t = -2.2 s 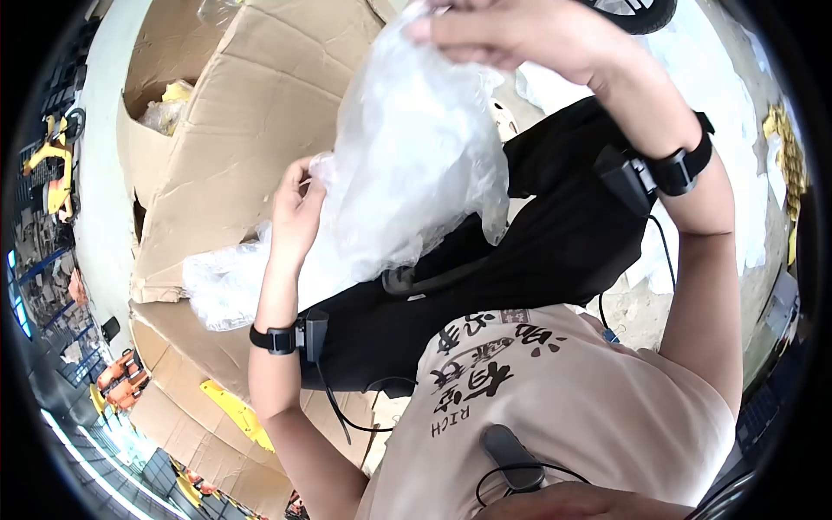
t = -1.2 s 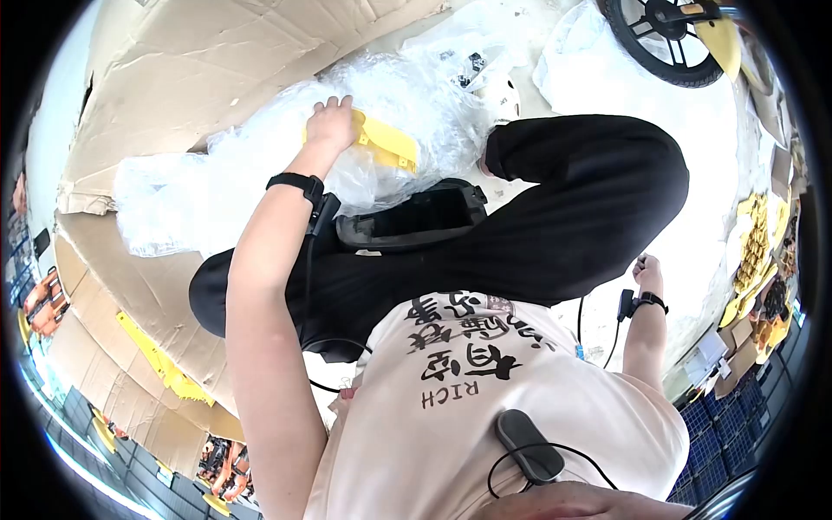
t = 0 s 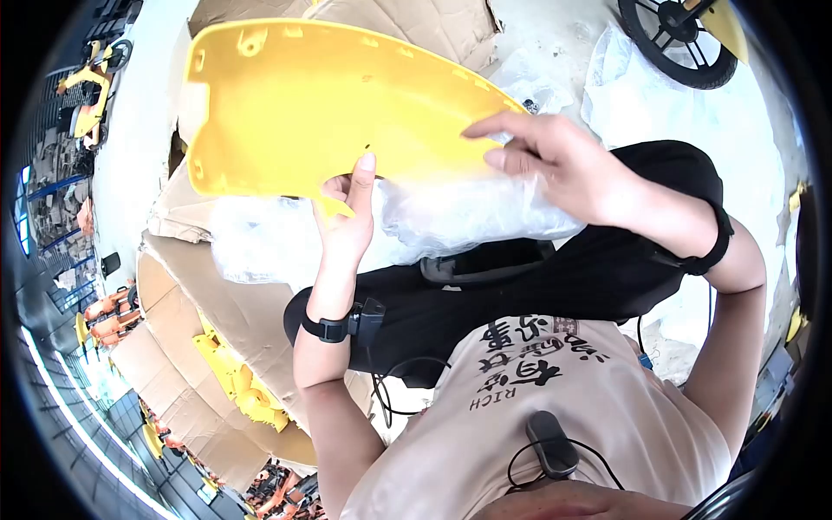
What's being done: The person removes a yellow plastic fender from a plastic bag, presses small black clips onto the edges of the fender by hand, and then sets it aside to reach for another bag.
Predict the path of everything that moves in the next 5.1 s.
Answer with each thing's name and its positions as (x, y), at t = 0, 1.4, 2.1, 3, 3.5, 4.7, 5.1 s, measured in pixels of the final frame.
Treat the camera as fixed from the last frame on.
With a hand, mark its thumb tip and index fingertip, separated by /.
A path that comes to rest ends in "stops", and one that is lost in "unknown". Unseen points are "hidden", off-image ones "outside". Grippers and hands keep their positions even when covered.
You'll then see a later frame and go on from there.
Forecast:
yellow plastic fender: (331, 107) (394, 110) (413, 172) (426, 163) (437, 162) (447, 171) (450, 171)
small black clip: hidden hidden hidden (487, 142) (490, 117) (498, 99) (499, 102)
left hand: (374, 157)/(373, 148) (357, 162)/(354, 145) (367, 207)/(373, 145) (397, 211)/(380, 139) (406, 217)/(391, 142) (422, 236)/(402, 146) (424, 229)/(404, 145)
right hand: (493, 158)/(474, 135) (482, 97)/(464, 73) (495, 105)/(467, 123) (495, 133)/(467, 129) (504, 109)/(475, 110) (511, 93)/(496, 95) (511, 98)/(501, 104)

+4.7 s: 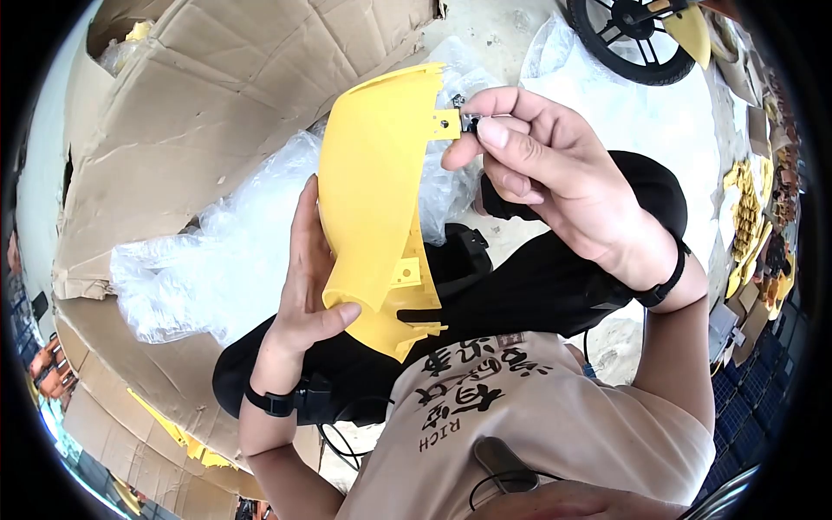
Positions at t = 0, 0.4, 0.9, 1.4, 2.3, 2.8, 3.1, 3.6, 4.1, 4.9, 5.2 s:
yellow plastic fender: (377, 208) (382, 209) (380, 209) (387, 207) (393, 244) (345, 219) (347, 220) (352, 222) (354, 222) (360, 220) (364, 222)
small black clip: (469, 123) (470, 130) (465, 141) (459, 147) (455, 144) (372, 92) (373, 89) (386, 94) (385, 92) (411, 105) (417, 108)
left hand: (358, 310)/(316, 175) (361, 307)/(318, 174) (368, 294)/(314, 173) (362, 279)/(311, 174) (362, 309)/(350, 183) (319, 266)/(297, 174) (318, 265)/(303, 174) (325, 266)/(313, 173) (326, 264)/(313, 172) (342, 263)/(319, 174) (346, 265)/(322, 175)
right hand: (494, 119)/(463, 115) (494, 127)/(469, 129) (480, 136)/(470, 150) (471, 156)/(465, 162) (473, 128)/(453, 170) (451, 179)/(409, 163) (452, 173)/(418, 166) (456, 178)/(417, 166) (457, 187)/(423, 180) (449, 189)/(413, 183) (452, 191)/(409, 176)

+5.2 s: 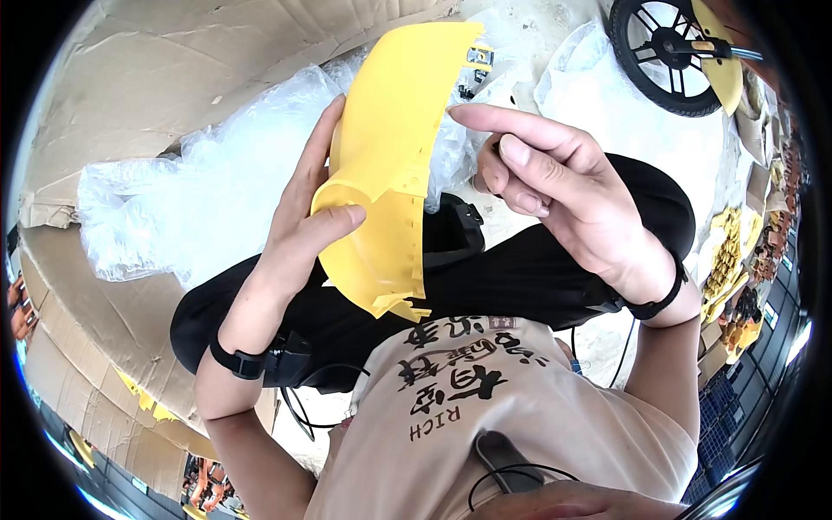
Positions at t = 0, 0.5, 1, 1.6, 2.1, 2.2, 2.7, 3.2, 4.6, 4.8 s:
yellow plastic fender: (386, 165) (389, 167) (391, 167) (405, 163) (414, 153) (422, 155) (436, 160) (415, 173) (418, 162) (411, 169)
small black clip: (480, 56) (481, 57) (484, 51) (509, 73) (522, 86) (523, 84) (468, 48) (506, 75) (511, 102) (495, 85)
small black clip: (497, 147) (489, 163) (477, 197) (454, 214) (455, 220) (454, 224) (451, 232) (451, 235) (447, 224) (447, 227)
left hand: (360, 210)/(343, 105) (364, 211)/(345, 107) (369, 211)/(346, 107) (379, 217)/(352, 105) (361, 215)/(343, 94) (369, 219)/(355, 101) (404, 225)/(385, 122) (394, 206)/(363, 107) (382, 191)/(386, 110) (403, 197)/(386, 113)
right hand: (515, 149)/(463, 122) (513, 160)/(466, 146) (495, 173)/(463, 200) (477, 206)/(445, 213) (470, 208)/(449, 227) (466, 211)/(446, 231) (470, 225)/(449, 241) (469, 229)/(443, 241) (456, 217)/(446, 228) (458, 222)/(441, 235)

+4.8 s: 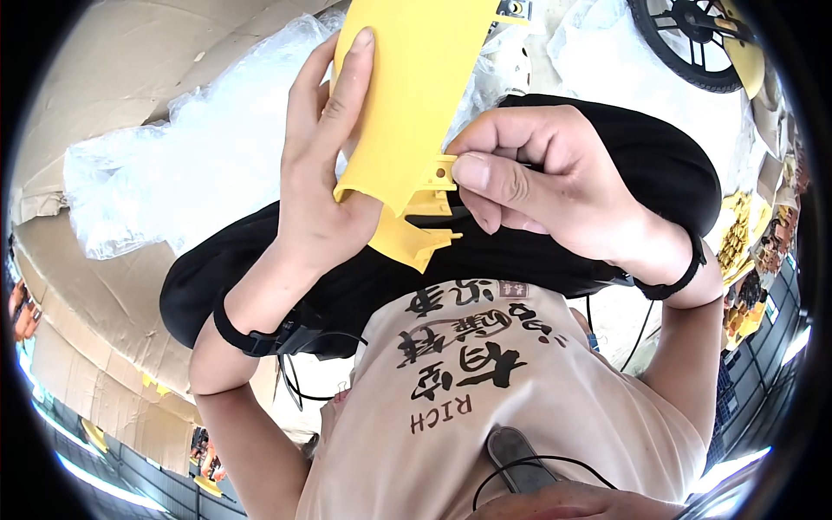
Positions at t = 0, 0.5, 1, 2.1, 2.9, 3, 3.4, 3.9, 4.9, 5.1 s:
yellow plastic fender: (410, 104) (405, 116) (413, 114) (356, 118) (361, 141) (360, 138) hidden hidden (359, 136) (358, 136)
small black clip: (454, 172) (440, 152) (436, 167) (367, 92) (327, 44) (323, 41) hidden hidden (309, 43) (309, 42)
small black clip: hidden hidden hidden (474, 123) (468, 118) (468, 117) (479, 114) stops
left hand: (400, 140)/(377, 38) (367, 136)/(373, 34) (383, 155)/(386, 42) (319, 134)/(300, 38) (305, 101)/(339, 92) (305, 99)/(340, 92) unknown
right hand: (468, 166)/(446, 183) (465, 141)/(427, 151) (457, 152)/(437, 193) (492, 126)/(434, 77) (491, 114)/(445, 99) (490, 107)/(445, 98) (489, 120)/(443, 78) (493, 109)/(449, 73) (499, 112)/(447, 71) (497, 110)/(443, 79)

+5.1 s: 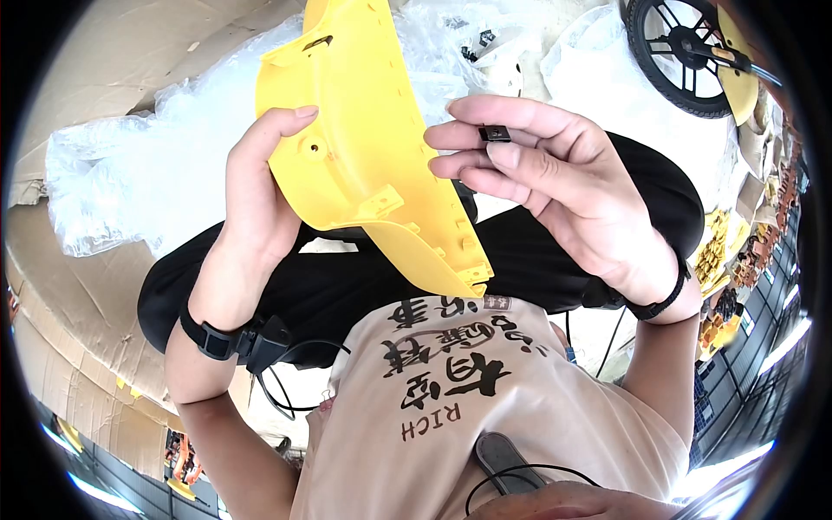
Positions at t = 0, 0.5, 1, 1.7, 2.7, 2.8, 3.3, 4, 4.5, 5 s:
yellow plastic fender: (359, 148) (368, 158) (380, 172) (378, 179) (363, 165) (363, 160) (367, 160) (362, 161) (345, 141) (323, 142)
small black clip: (317, 43) (335, 45) (362, 58) (376, 77) (328, 50) (329, 53) (330, 55) (326, 50) hidden hidden
small black clip: (494, 134) (448, 186) (421, 214) (393, 239) (369, 202) (368, 205) (372, 209) (365, 193) (353, 141) (315, 134)
small black clip: hidden hidden hidden hidden (490, 139) (484, 142) (482, 145) (482, 149) (480, 147) (465, 174)
left hand: (303, 104)/(336, 93) (312, 97)/(351, 93) (330, 110)/(369, 106) (336, 126)/(372, 121) (309, 106)/(344, 101) (309, 108)/(345, 103) (308, 110)/(347, 103) (307, 102)/(343, 99) (278, 93)/(314, 86) (248, 100)/(279, 87)
right hand: (512, 139)/(459, 100) (459, 186)/(435, 189) (433, 218)/(417, 213) (400, 241)/(399, 233) (514, 100)/(445, 98) (529, 90)/(435, 109) (503, 131)/(439, 109) (512, 128)/(449, 135) (495, 163)/(458, 127) (488, 171)/(464, 165)

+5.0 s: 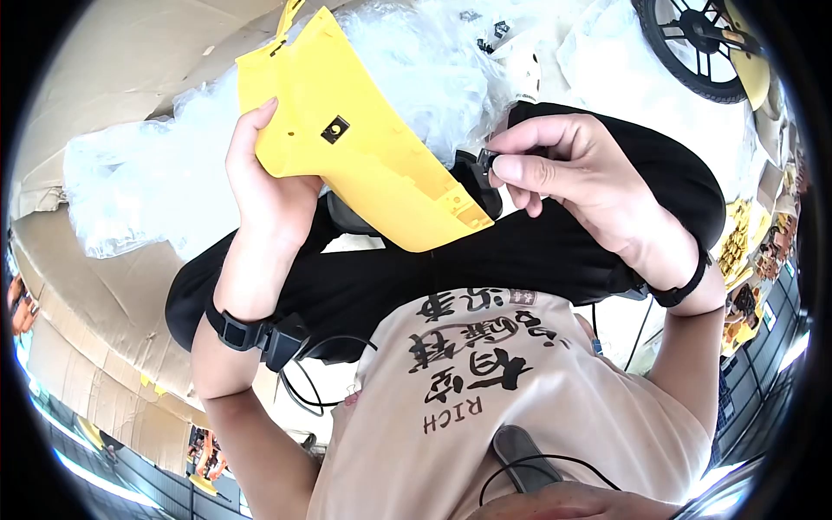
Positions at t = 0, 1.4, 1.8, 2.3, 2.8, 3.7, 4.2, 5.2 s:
yellow plastic fender: (345, 136) (370, 107) (350, 233) (335, 387) (361, 455) (377, 101) (389, 51) hidden
small black clip: hidden hidden hidden hidden (155, 277) (360, 43) outside hidden
small black clip: (335, 129) (327, 143) (332, 179) (342, 262) (352, 319) (394, 102) (373, 40) hidden
small black clip: (486, 161) hidden (529, 334) (513, 403) (495, 443) (433, 145) (414, 88) hidden
clear bag of black clips: (489, 31) (489, 31) (489, 31) (489, 31) (489, 31) (489, 31) outside hidden
left hand: (268, 98)/(297, 85) (292, 98)/(335, 76) (235, 178)/(263, 125) (198, 294)/(205, 207) (239, 341)/(251, 257) (352, 78)/(347, 72) (375, 71)/(384, 59) unknown
right hand: (509, 158)/(485, 153) (462, 231)/(452, 218) (557, 333)/(532, 328) (517, 418)/(534, 396) (502, 464)/(488, 420) (500, 24)/(520, 29) outside unknown

